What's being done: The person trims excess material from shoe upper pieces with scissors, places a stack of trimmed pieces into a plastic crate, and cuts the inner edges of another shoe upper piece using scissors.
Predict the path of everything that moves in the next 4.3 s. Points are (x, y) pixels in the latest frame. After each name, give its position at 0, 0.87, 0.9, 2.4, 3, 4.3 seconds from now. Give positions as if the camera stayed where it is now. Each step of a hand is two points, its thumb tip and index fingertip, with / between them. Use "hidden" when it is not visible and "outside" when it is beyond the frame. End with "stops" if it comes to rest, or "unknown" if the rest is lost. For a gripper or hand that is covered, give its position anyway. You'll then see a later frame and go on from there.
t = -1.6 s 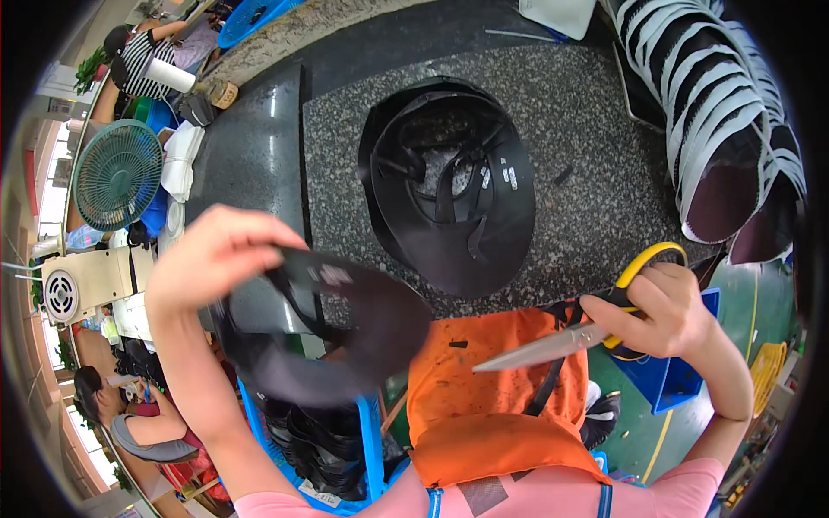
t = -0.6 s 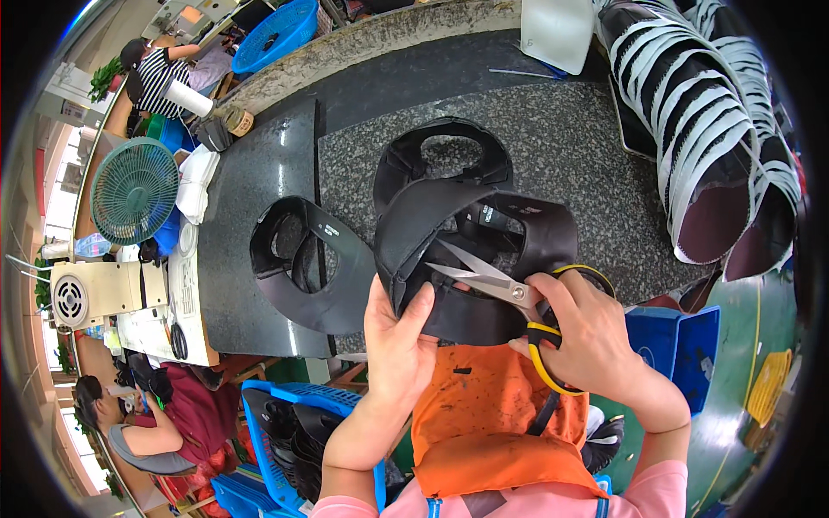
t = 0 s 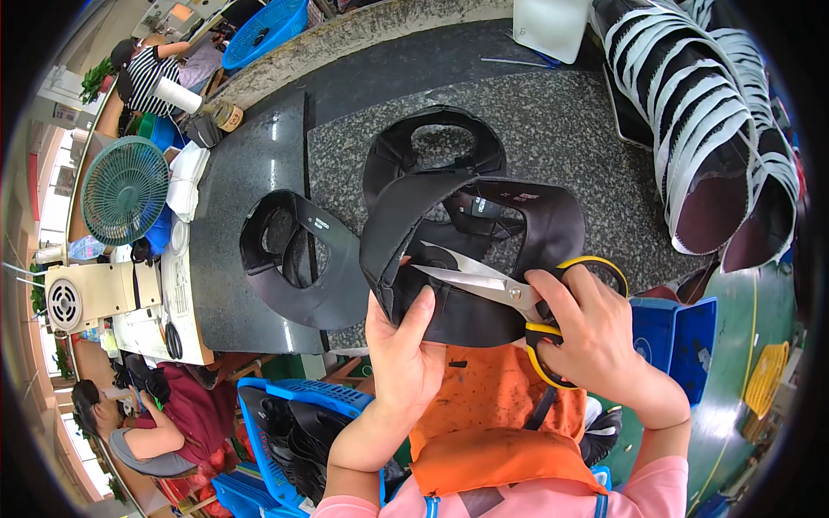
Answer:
yellow-handled scissors: (525, 297) (563, 304) (563, 305) (558, 342) (559, 295) (548, 310)
black shoe upper: (466, 256) (481, 279) (481, 280) (459, 299) (456, 281) (456, 324)
left hand: (425, 294)/(405, 254) (426, 306)/(412, 264) (432, 312)/(415, 267) (402, 317)/(381, 269) (393, 301)/(409, 260) (382, 305)/(412, 319)
right hand: (542, 332)/(536, 277) (592, 331)/(577, 277) (594, 329)/(579, 275) (573, 346)/(568, 312) (577, 338)/(568, 287) (568, 333)/(534, 272)

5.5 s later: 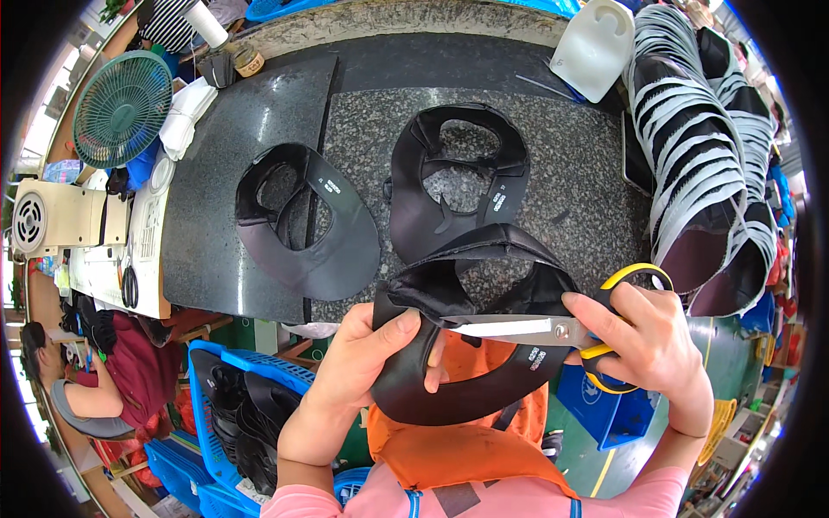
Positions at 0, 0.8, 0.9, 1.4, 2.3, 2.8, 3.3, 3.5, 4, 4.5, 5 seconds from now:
yellow-handled scissors: (573, 332) (567, 334) (563, 334) (588, 272) (590, 326) (542, 273) (546, 271) (590, 297) (586, 332) (576, 348) (577, 349)
black shoe upper: (469, 326) (489, 325) (495, 326) (505, 322) (431, 323) (480, 334) (477, 355) (421, 347) (440, 345) (434, 345) (458, 348)
left hand: (407, 311)/(439, 322) (435, 356)/(478, 335) (445, 361)/(488, 345) (449, 332)/(493, 332) (477, 311)/(474, 224) (486, 307)/(478, 250) (481, 311)/(465, 240) (455, 288)/(432, 216) (464, 292)/(469, 229) (473, 312)/(485, 237) (484, 330)/(492, 241)
right hand: (588, 362)/(574, 299) (581, 342)/(564, 294) (580, 339)/(559, 295) (553, 308)/(568, 251) (596, 348)/(598, 303) (512, 309)/(520, 258) (531, 321)/(525, 264) (562, 328)/(572, 278) (589, 347)/(596, 304) (589, 336)/(584, 314) (590, 343)/(586, 320)

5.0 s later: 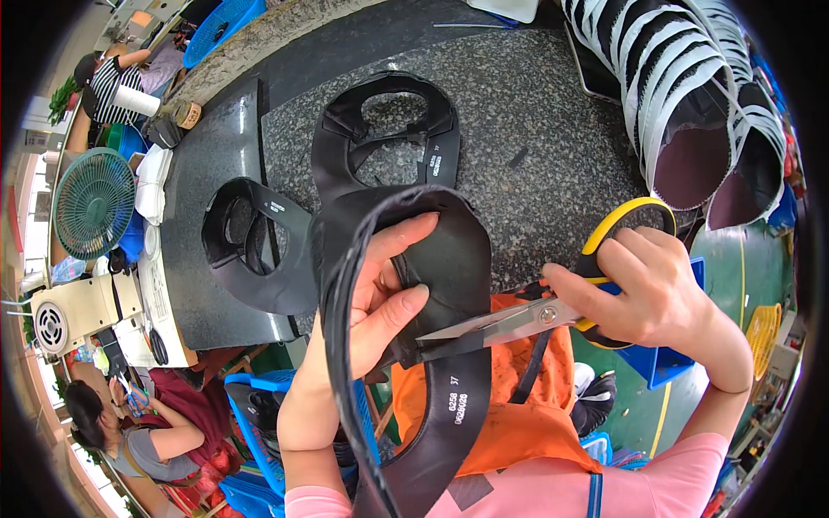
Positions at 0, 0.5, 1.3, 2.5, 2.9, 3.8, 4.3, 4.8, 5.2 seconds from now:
yellow-handled scissors: (560, 311) (563, 307) (573, 322) (581, 313) (571, 316) (572, 320) (570, 313) (541, 281) (536, 291)
black shoe upper: (404, 343) (385, 354) (407, 361) (387, 378) (395, 384) (397, 390) (396, 385) (412, 331) (433, 328)
left hand: (431, 316)/(417, 216) (380, 346)/(392, 275) (387, 385)/(401, 295) (386, 377)/(374, 350) (374, 373)/(372, 337) (383, 372)/(379, 319) (370, 376)/(367, 319) (407, 315)/(359, 253) (409, 308)/(356, 242)
right hand: (579, 299)/(560, 276) (584, 288)/(563, 267) (598, 308)/(569, 280) (604, 311)/(574, 274) (598, 290)/(568, 268) (603, 300)/(569, 268) (599, 301)/(567, 263) (566, 289)/(545, 236) (553, 288)/(544, 243)

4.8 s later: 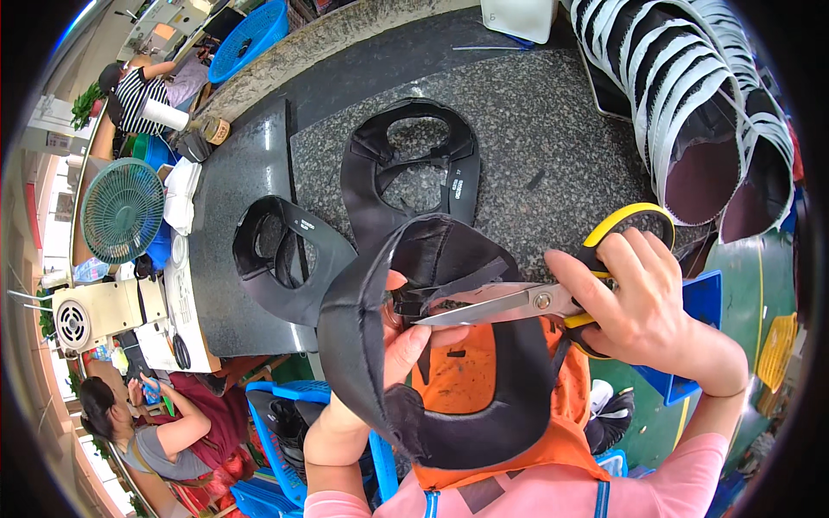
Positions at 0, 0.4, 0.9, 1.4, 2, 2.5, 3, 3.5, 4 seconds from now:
yellow-handled scissors: (554, 299) (549, 308) (554, 218) (513, 216) (587, 313) (593, 329) (602, 333) stops
black shoe upper: (434, 343) (455, 340) (465, 341) (506, 331) (479, 334) (484, 351) (486, 353) (495, 371) (497, 374)
left hand: (430, 328)/(387, 271) (432, 322)/(385, 261) (445, 326)/(406, 280) (434, 296)/(450, 268) (421, 290)/(448, 286) (432, 299)/(458, 292) (433, 304)/(462, 292) (452, 326)/(477, 307) (460, 326)/(484, 315)
right hand: (579, 306)/(558, 257) (566, 305)/(557, 263) (524, 285)/(531, 214) (531, 250)/(503, 191) (609, 314)/(586, 283) (621, 321)/(588, 294) (634, 315)/(595, 298) (625, 330)/(587, 299) (631, 339)/(585, 302)

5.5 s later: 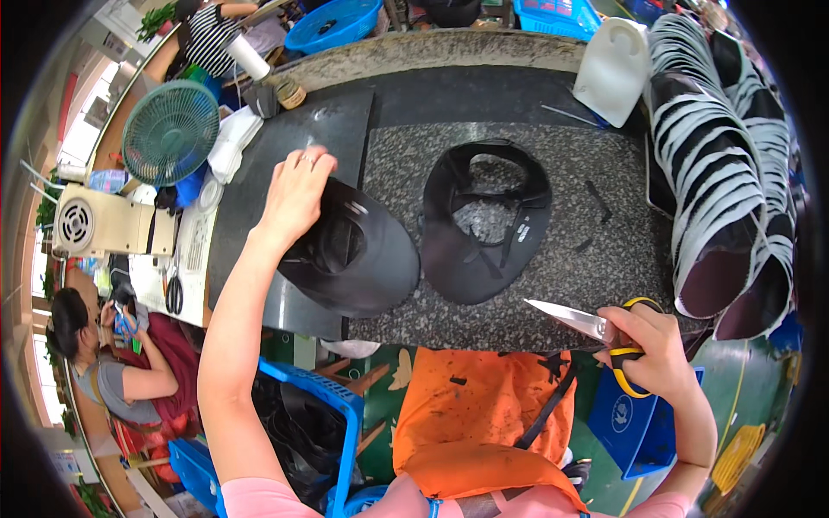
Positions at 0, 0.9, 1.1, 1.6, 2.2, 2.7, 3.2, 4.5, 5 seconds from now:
yellow-handled scissors: (606, 332) (550, 318) (551, 332) (544, 346) (560, 349) (565, 341) (555, 346) (544, 344) (545, 346)
black shoe upper: (347, 246) (348, 214) stops
black shoe upper: (486, 218) (503, 302) (526, 293) (532, 284) (547, 290) (542, 302) (527, 303) (522, 298) (534, 300)
left hand: (313, 188)/(328, 167) (452, 263)/(460, 244) (447, 286)/(456, 254) (452, 307)/(451, 267) (457, 302)/(465, 270) (459, 300)/(462, 278) (437, 294)/(451, 279) (429, 303)/(454, 281) (439, 310)/(468, 286)
right hand: (603, 356)/(606, 314) (535, 359)/(556, 311) (531, 375)/(562, 317) (532, 380)/(559, 324) (565, 388)/(577, 332) (588, 381)/(589, 324) (577, 370)/(581, 324) (564, 370)/(570, 320) (567, 372)/(572, 325)

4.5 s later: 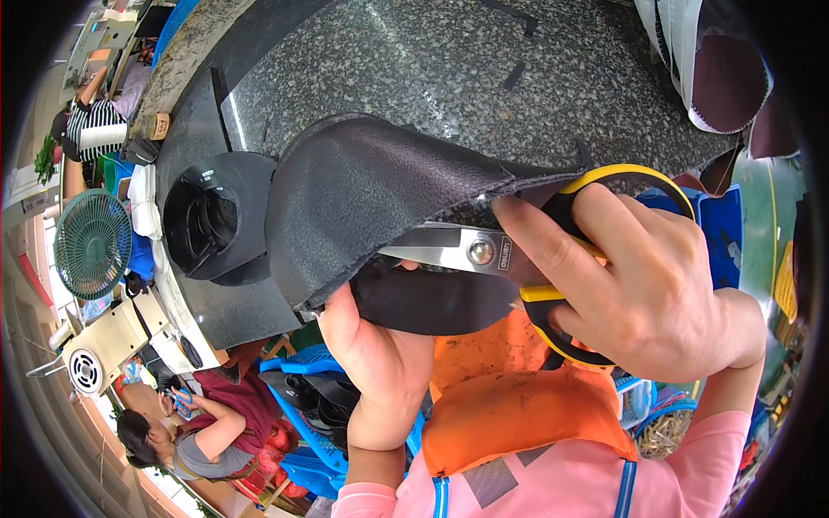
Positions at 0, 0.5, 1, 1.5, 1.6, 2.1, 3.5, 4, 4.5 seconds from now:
yellow-handled scissors: (503, 255) (506, 257) (509, 258) (507, 257) (506, 257) (498, 264) (557, 242) (566, 249) (575, 257)
black shoe upper: (395, 223) (397, 229) (397, 228) (395, 229) (394, 229) (387, 235) (452, 256) (454, 265) (451, 268)
left hand: (312, 274)/(335, 225) (317, 283)/(345, 227) (318, 286)/(341, 230) (319, 293)/(348, 235) (315, 293)/(348, 238) (301, 281)/(336, 237) (357, 246)/(392, 229) (354, 265)/(383, 240) (357, 277)/(389, 249)
right hand: (557, 277)/(524, 207) (562, 279)/(532, 213) (582, 291)/(541, 216) (568, 277)/(537, 208) (559, 274)/(534, 207) (550, 282)/(518, 214) (583, 274)/(544, 197) (604, 284)/(562, 204) (611, 292)/(571, 212)

